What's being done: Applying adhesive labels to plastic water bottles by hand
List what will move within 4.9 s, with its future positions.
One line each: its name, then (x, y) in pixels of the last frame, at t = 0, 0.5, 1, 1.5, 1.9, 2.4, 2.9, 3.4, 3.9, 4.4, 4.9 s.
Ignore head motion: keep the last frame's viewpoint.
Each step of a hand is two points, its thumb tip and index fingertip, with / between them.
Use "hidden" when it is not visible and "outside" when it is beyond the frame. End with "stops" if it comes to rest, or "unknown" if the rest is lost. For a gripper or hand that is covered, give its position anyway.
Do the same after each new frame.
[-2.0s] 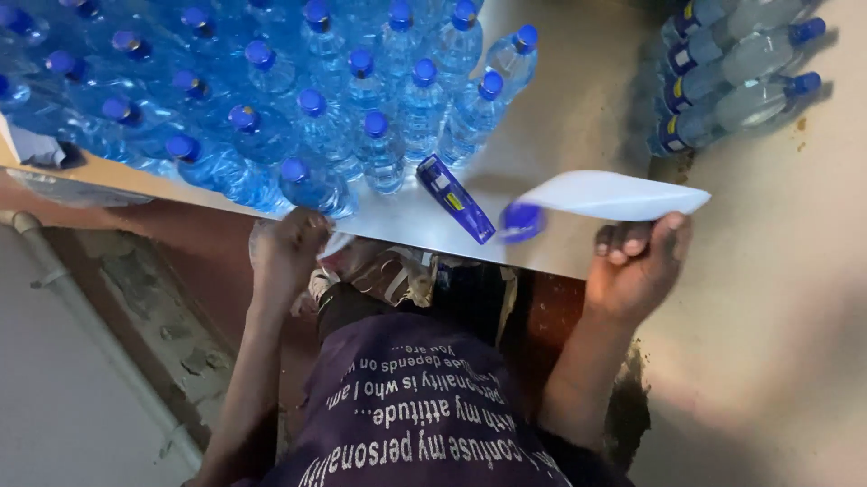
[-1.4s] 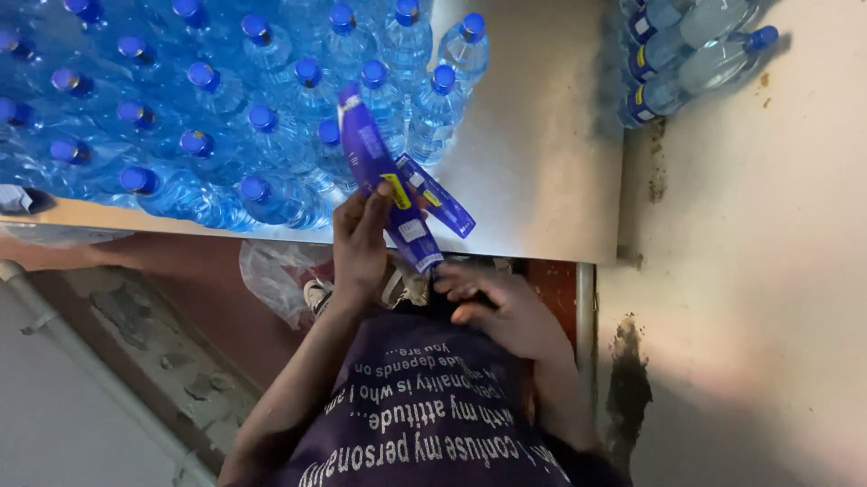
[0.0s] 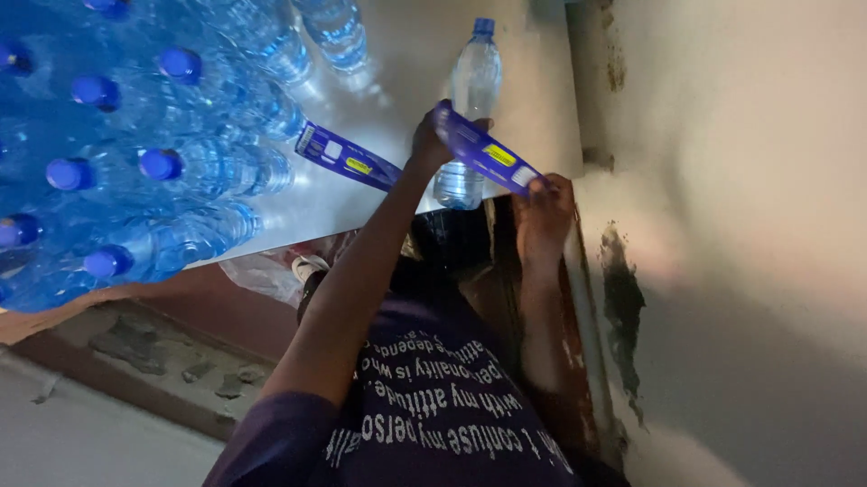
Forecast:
clear water bottle with blue cap: (470, 108) (465, 128) (465, 128) (462, 130) (448, 132) (441, 137) (458, 153) (552, 147) (584, 85) outside outside
purple adhesive label: (493, 154) (454, 159) (458, 147) (449, 163) (449, 161) (439, 170) (455, 181) (493, 230) (532, 105) (569, 20) (573, 32)
left hand: (479, 131)/(461, 109) (450, 166)/(441, 175) (434, 152)/(421, 177) (428, 161)/(421, 165) (418, 167)/(411, 169) (406, 179)/(409, 179) (427, 167)/(422, 169) (495, 241)/(454, 162) (344, 212)/(344, 188) (305, 252)/(307, 237) (314, 247)/(311, 234)
right hand: (535, 177)/(543, 177) (494, 189)/(496, 190) (499, 173)/(491, 183) (482, 172)/(477, 174) (476, 155)/(451, 150) (452, 204)/(441, 184) (471, 126)/(450, 132) (524, 159)/(517, 122) (565, 69)/(644, 79) outside (400, 171)/(412, 177)

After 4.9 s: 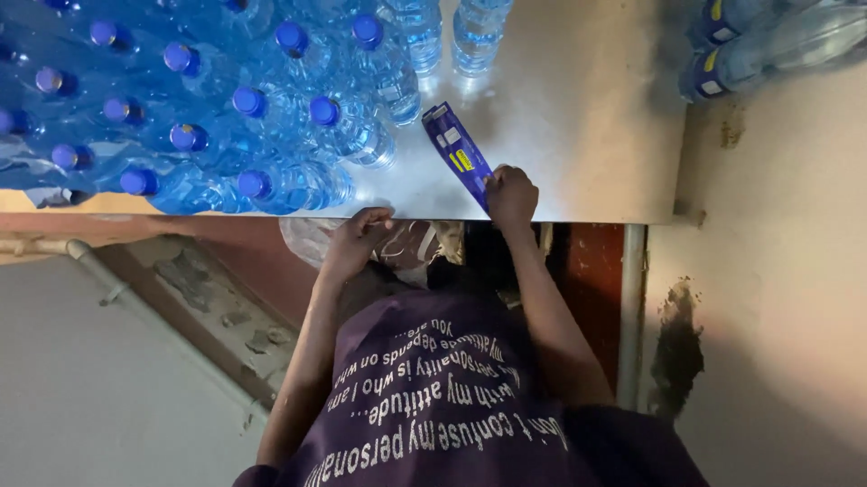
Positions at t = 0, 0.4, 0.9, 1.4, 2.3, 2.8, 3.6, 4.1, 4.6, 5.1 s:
clear water bottle with blue cap: (478, 32) (478, 32) (478, 32) (478, 32) (478, 32) (478, 32) (478, 32) outside (533, 60) (556, 136)
purple adhesive label: (461, 152) (475, 149) (450, 242) (449, 243) (423, 187) (415, 232) (550, 169) (679, 150) (621, 185) (539, 185)
white label backing paper: hidden hidden hidden hidden (343, 164) (327, 181) hidden hidden hidden hidden
left hand: (392, 223)/(391, 212) (399, 182)/(410, 173) (408, 173)/(424, 168) (435, 212)/(437, 193) (306, 175)/(311, 171) (313, 172)/(302, 157) (311, 193)/(314, 200) (504, 73)/(454, 15) (543, 85)/(526, 70) (552, 207)/(522, 171)
right hand: (482, 177)/(491, 185) (502, 187)/(495, 181) (469, 239)/(458, 231) (473, 214)/(466, 209) (445, 194)/(454, 166) (414, 252)/(400, 224) (618, 171)/(613, 174) (650, 229)/(651, 210) (655, 243)/(685, 229) (585, 201)/(587, 199)

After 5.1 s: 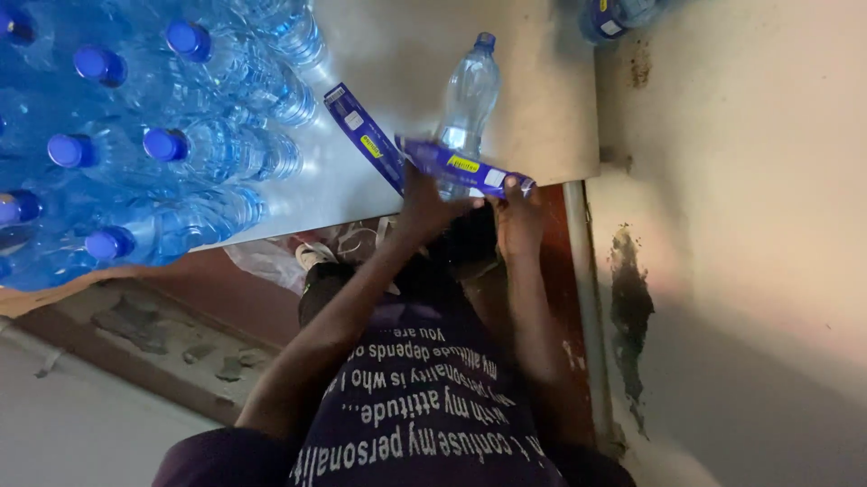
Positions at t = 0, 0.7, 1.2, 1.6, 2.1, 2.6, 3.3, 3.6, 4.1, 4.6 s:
clear water bottle with blue cap: (466, 115) (461, 123) (463, 123) (448, 126) (431, 132) (455, 141) (568, 209) (571, 211) (685, 36) (673, 83)
purple adhesive label: (463, 166) (460, 139) (457, 145) (441, 167) (432, 172) (447, 205) (516, 354) (509, 273) (606, 77) (593, 107)
left hand: (480, 188)/(445, 154) (416, 159)/(416, 166) (423, 157)/(421, 169) (407, 162)/(405, 171) (399, 173)/(406, 173) (430, 171)/(415, 173) (497, 251)/(465, 177) (456, 214)/(434, 168) (322, 238)/(321, 226) (326, 228)/(324, 218)
right hand: (511, 175)/(514, 171) (492, 171)/(485, 175) (476, 165)/(476, 171) (465, 168)/(456, 164) (440, 181)/(439, 162) (442, 123)/(448, 112) (525, 188)/(514, 147) (548, 168)/(570, 147) (647, 25)/(725, 37) (417, 164)/(433, 161)

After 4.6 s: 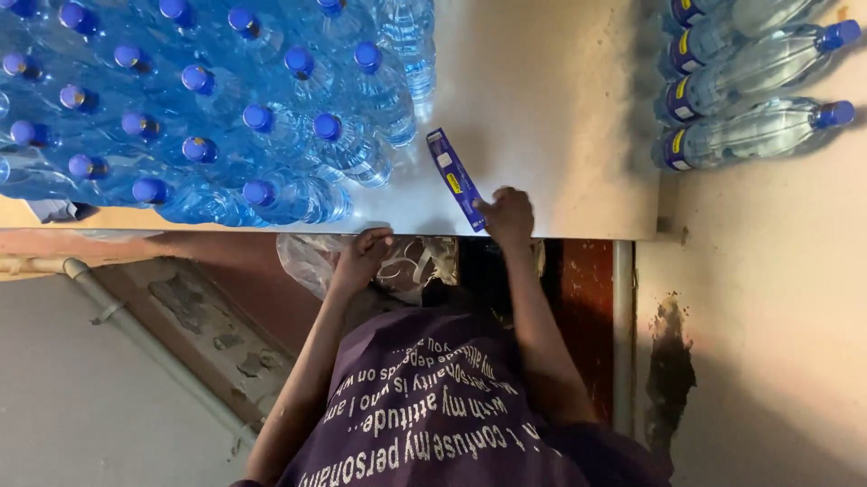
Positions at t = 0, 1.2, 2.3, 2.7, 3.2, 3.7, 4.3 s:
purple adhesive label: (457, 180) (450, 228) (445, 189) (449, 239) (459, 194) (531, 188) (443, 246)
left hand: (390, 238)/(389, 231) (450, 189)/(445, 175) (438, 187)/(436, 168) (442, 191)/(446, 184) (404, 193)/(402, 198) (369, 273)/(361, 270) (437, 223)/(441, 221)
right hand: (479, 201)/(493, 202) (474, 197)/(478, 178) (467, 183)/(457, 190) (460, 195)/(454, 207) (485, 202)/(481, 205) (569, 185)/(563, 186) (454, 225)/(449, 228)

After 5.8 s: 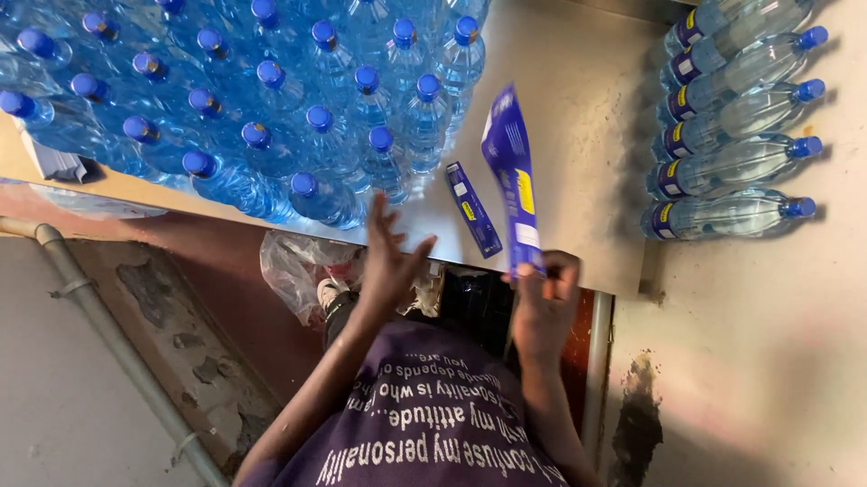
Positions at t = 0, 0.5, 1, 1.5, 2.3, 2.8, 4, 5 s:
clear water bottle with blue cap: (387, 168) (395, 169) (544, 224) (534, 222) (534, 222) (524, 222) (537, 228) (669, 274)
purple adhesive label: (516, 183) (555, 294) (620, 240) (564, 233) (569, 228) (542, 239) (549, 246) (638, 262)
left hand: (437, 245)/(381, 197) (424, 187)/(384, 166) (550, 239)/(540, 222) (514, 251)/(507, 237) (502, 237)/(495, 245) (484, 238)/(480, 241) (497, 238)/(486, 238) (503, 282)/(493, 254)
right hand: (521, 266)/(535, 264) (576, 310)/(575, 306) (605, 281)/(612, 289) (554, 266)/(554, 270) (558, 263)/(550, 266) (529, 258)/(518, 254) (532, 228)/(515, 227) (618, 267)/(673, 279)

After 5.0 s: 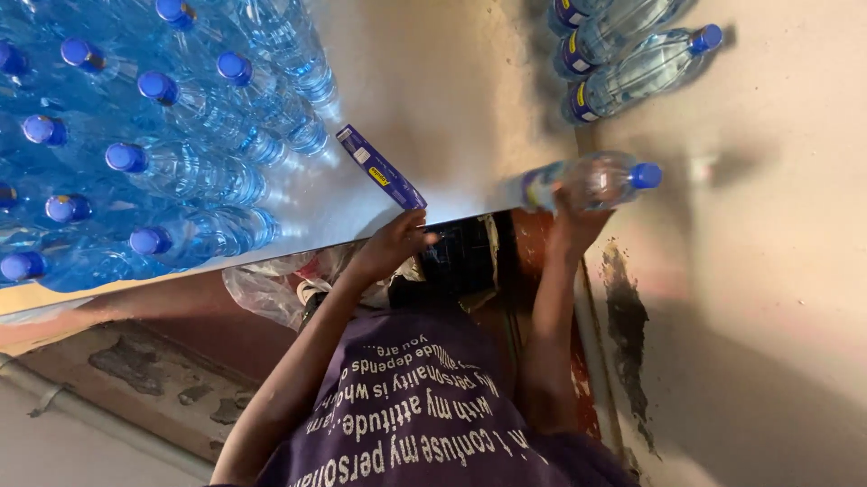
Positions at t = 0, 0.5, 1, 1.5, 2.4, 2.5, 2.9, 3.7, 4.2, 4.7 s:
clear water bottle with blue cap: (580, 184) (644, 127) (635, 135) stops
purple adhesive label: (536, 189) (584, 144) (578, 153) stops
purple adhesive label: hidden hidden (388, 171) (412, 167) (378, 254) (375, 264) (370, 290) (369, 255) (365, 272) (366, 256)
left hand: (441, 238)/(427, 209) (371, 259)/(367, 244) (360, 257)/(359, 245) (355, 227)/(358, 216) (360, 231)/(364, 225) (361, 237)/(366, 233) (364, 244)/(374, 245) (346, 218)/(351, 210) (350, 227)/(359, 220) (348, 239)/(342, 234)
right hand: (553, 176)/(612, 166) (611, 131)/(672, 143) (418, 200)/(428, 201) (449, 192)/(443, 185) (396, 214)/(390, 211) (393, 220)/(391, 211) (378, 236)/(380, 235) (370, 236)/(370, 238) (357, 229)/(364, 234) (370, 237)/(377, 241)

